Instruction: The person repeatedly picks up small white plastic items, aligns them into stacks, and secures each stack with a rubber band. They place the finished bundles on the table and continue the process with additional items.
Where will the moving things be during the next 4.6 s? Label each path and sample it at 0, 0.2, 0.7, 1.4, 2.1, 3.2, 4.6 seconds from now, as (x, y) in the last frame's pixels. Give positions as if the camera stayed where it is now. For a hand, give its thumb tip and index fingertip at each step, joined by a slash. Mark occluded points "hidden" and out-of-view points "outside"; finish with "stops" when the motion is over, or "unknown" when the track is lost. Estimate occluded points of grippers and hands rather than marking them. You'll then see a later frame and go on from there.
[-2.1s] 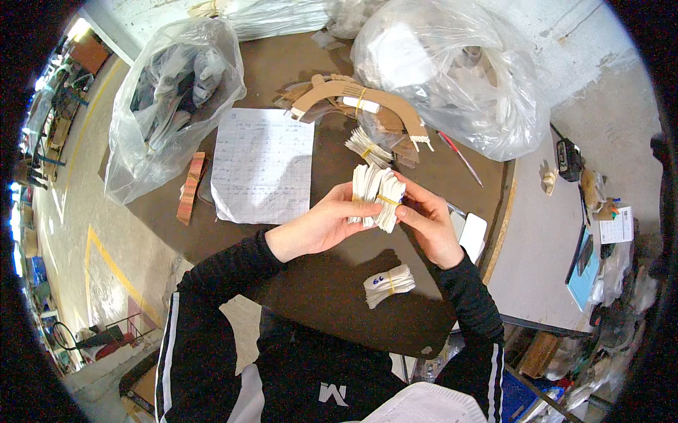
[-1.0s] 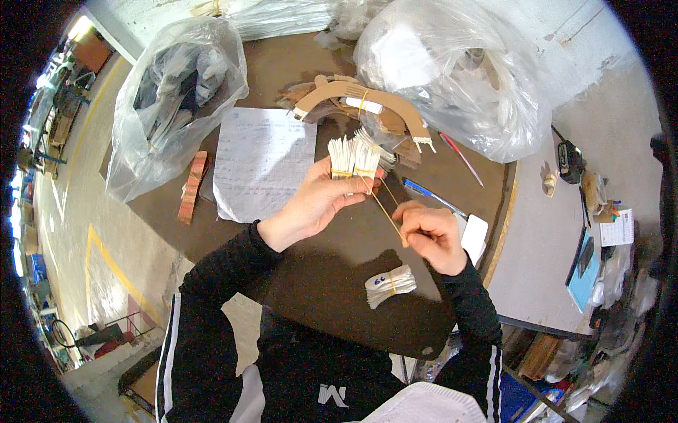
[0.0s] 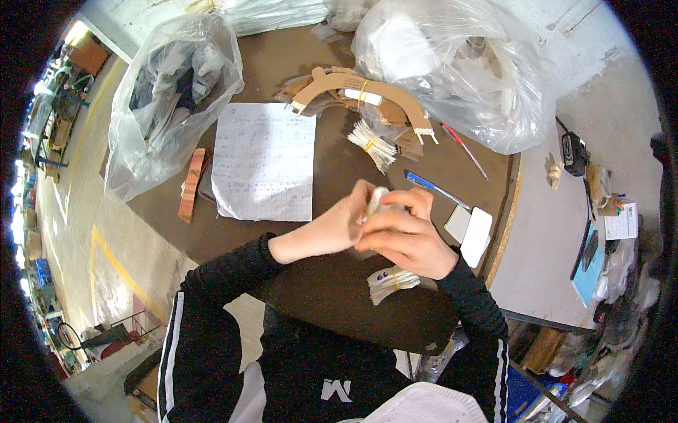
thick bundle of white pieces with rubber band: (377, 203) (370, 182) (378, 188) (377, 188) (361, 155) (439, 171) (525, 197)
white bundle marked 40: (372, 145) (372, 145) (372, 145) (372, 145) (372, 145) (372, 145) (386, 188)
left hand: (385, 238)/(378, 199) (378, 206)/(365, 163) (378, 220)/(375, 159) (380, 219)/(371, 159) (371, 180)/(372, 140) (368, 192)/(377, 137) (379, 191)/(378, 149)
right hand: (371, 251)/(367, 243) (385, 218)/(390, 205) (386, 211)/(390, 202) (383, 216)/(386, 208) (465, 189)/(461, 173) (442, 182)/(453, 150) (402, 218)/(403, 173)

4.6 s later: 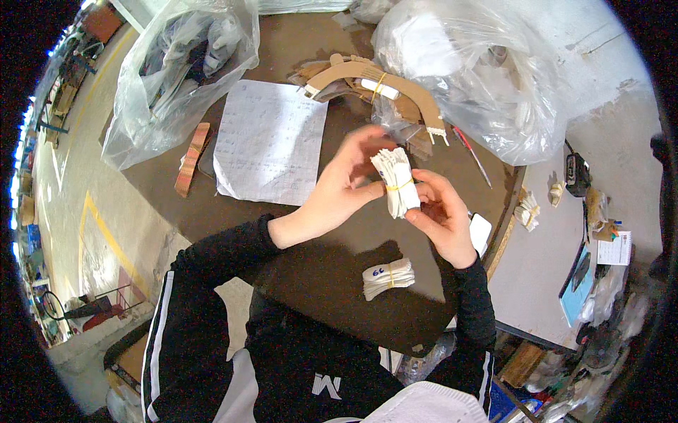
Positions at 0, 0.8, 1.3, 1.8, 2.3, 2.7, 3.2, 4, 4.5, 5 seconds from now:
thick bundle of white pieces with rubber band: (528, 210) (528, 210) (528, 210) (528, 210) (528, 210) (528, 210) (528, 210) (544, 200) (542, 201) (566, 202)
white bundle marked 40: (396, 183) (398, 201) (397, 209) (394, 197) (396, 203) (393, 204) (368, 205) (372, 205) (392, 206) (397, 206)
left hand: (384, 186)/(389, 143) (403, 224)/(405, 209) (396, 243)/(403, 214) (397, 235)/(401, 188) (399, 235)/(398, 197) (395, 236)/(396, 202) (379, 231)/(390, 188) (383, 230)/(395, 189) (394, 237)/(397, 209) (397, 238)/(406, 204)
right hand: (405, 216)/(411, 170) (412, 214)/(416, 209) (408, 232)/(414, 219) (401, 220)/(405, 213) (407, 216)/(409, 207) (407, 218)/(407, 209) (464, 180)/(467, 178) (567, 204)/(540, 201) (557, 202)/(554, 195) (559, 193)/(584, 192)

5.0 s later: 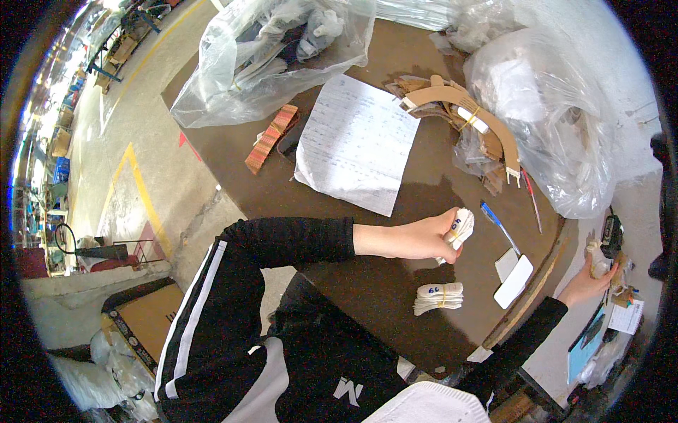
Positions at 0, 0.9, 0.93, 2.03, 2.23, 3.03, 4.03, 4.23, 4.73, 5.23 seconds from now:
thick bundle of white pieces with rubber band: (599, 261) (584, 251) (584, 250) (589, 249) (590, 249) (599, 258) (584, 242) (582, 240) (590, 243) (583, 236)
white bundle marked 40: (458, 232) (457, 234) (456, 234) (441, 228) (441, 228) (439, 226) (450, 230) (449, 230) (452, 234) (453, 240)
left hand: (453, 262)/(467, 231) (453, 263)/(460, 239) (453, 263)/(460, 238) (442, 253)/(458, 215) (442, 253)/(458, 216) (441, 252)/(457, 216) (451, 252)/(467, 216) (455, 249)/(468, 214) (455, 264)/(469, 222) (453, 273)/(473, 227)
right hand: (594, 251)/(615, 255) (579, 254)/(596, 242) (580, 255)/(597, 245) (581, 248)/(601, 245) (580, 247)/(600, 244) (595, 258)/(599, 255) (578, 245)/(589, 245) (575, 242)/(587, 240) (581, 246)/(589, 245) (576, 243)/(586, 239)

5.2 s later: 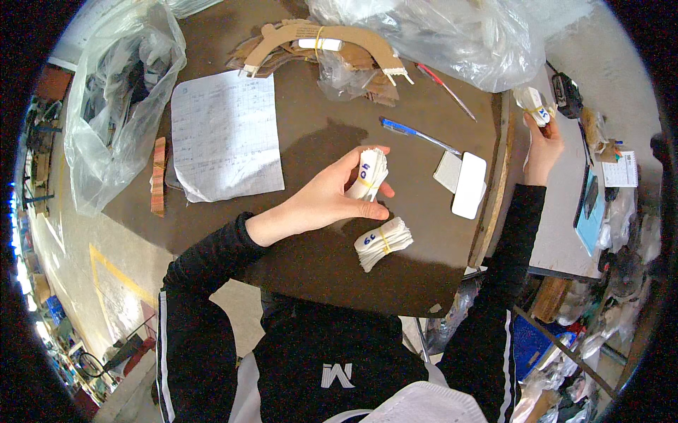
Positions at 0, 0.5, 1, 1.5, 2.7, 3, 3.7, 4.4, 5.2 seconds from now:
thick bundle of white pieces with rubber band: (532, 105) (524, 103) (521, 104) (528, 106) (530, 104) (530, 103) (530, 104) (557, 111) (536, 111)
white bundle marked 40: (369, 177) (364, 176) (364, 177) (363, 178) (387, 180) (386, 181) (387, 181) (386, 183) (364, 188)
left hand: (385, 212)/(388, 151) (372, 164)/(379, 148) (370, 167)/(378, 147) (372, 170)/(377, 150) (400, 201)/(398, 163) (399, 200)/(398, 165) (399, 199)/(398, 168) (397, 201)/(396, 168) (376, 199)/(380, 165)
right hand: (527, 115)/(537, 107) (521, 112)/(529, 106) (526, 111)/(529, 107) (529, 113)/(530, 112) (534, 111)/(530, 112) (533, 112)/(531, 111) (533, 112)/(531, 109) (555, 118)/(568, 116) (537, 116)/(536, 119)

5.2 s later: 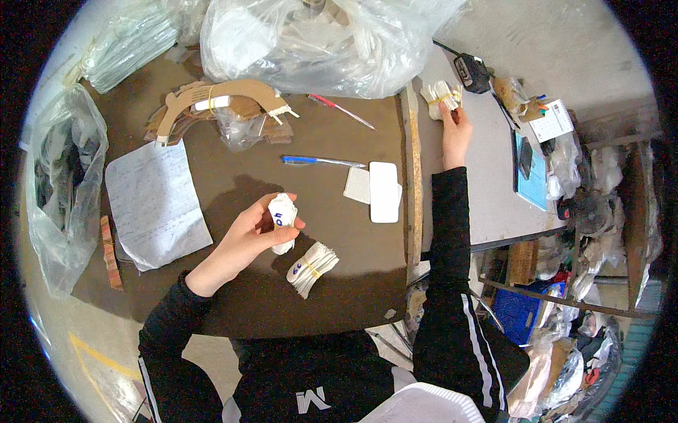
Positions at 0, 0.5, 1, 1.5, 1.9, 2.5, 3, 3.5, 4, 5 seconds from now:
thick bundle of white pieces with rubber band: (442, 98) (440, 96) (444, 91) (441, 101) (433, 100) stops
white bundle marked 40: (283, 223) (285, 221) (304, 213) (303, 211) (297, 214) (281, 207) (266, 201) (254, 211) (281, 210) (278, 211)
left hand: (295, 230)/(293, 198) (298, 229)/(298, 198) (314, 229)/(310, 197) (314, 227)/(310, 197) (306, 223)/(307, 197) (281, 206)/(292, 180) (247, 196)/(284, 168) (237, 205)/(274, 188) (281, 206)/(296, 192) (295, 215)/(293, 201)
right hand: (443, 103)/(444, 106) (451, 100)/(445, 104) (440, 105)/(447, 96) (446, 110)/(447, 94) (435, 116)/(438, 89) (440, 123)/(435, 91) (440, 123)/(435, 92) (441, 122)/(436, 91) stops

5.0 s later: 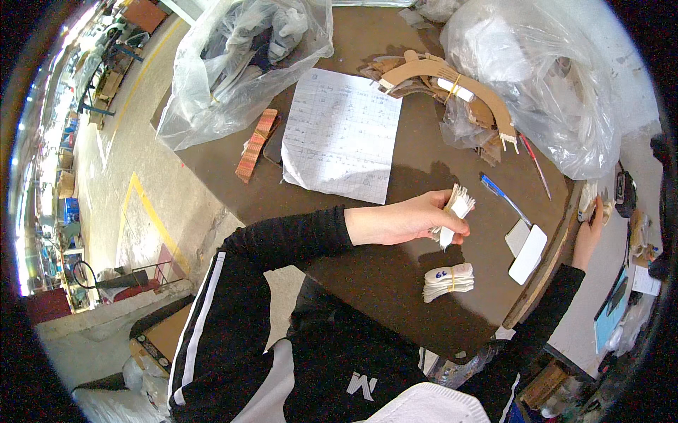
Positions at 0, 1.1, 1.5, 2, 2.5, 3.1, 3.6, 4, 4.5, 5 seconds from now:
thick bundle of white pieces with rubber band: (588, 200) (588, 200) (588, 200) (588, 200) (588, 200) (591, 203) (607, 208) (604, 221) (606, 214) (590, 226)
white bundle marked 40: (452, 216) (452, 216) (452, 215) (453, 215) (453, 215) (455, 216) (444, 212) (454, 216) (459, 208) (456, 167)
left hand: (467, 229)/(466, 215) (467, 230)/(466, 214) (468, 231)/(467, 214) (468, 229)/(467, 214) (467, 228)/(468, 213) (466, 230)/(468, 214) (458, 224)/(464, 206) (468, 231)/(470, 214) (468, 232)/(476, 200) (463, 206)/(472, 161)
right hand: (587, 221)/(598, 195) (588, 217)/(598, 195) (588, 216)/(598, 194) (588, 216)/(598, 195) (588, 217)/(598, 194) (587, 205)/(605, 192) (594, 203)/(617, 204) (603, 210)/(623, 210) (602, 206)/(617, 201) (467, 189)/(471, 182)

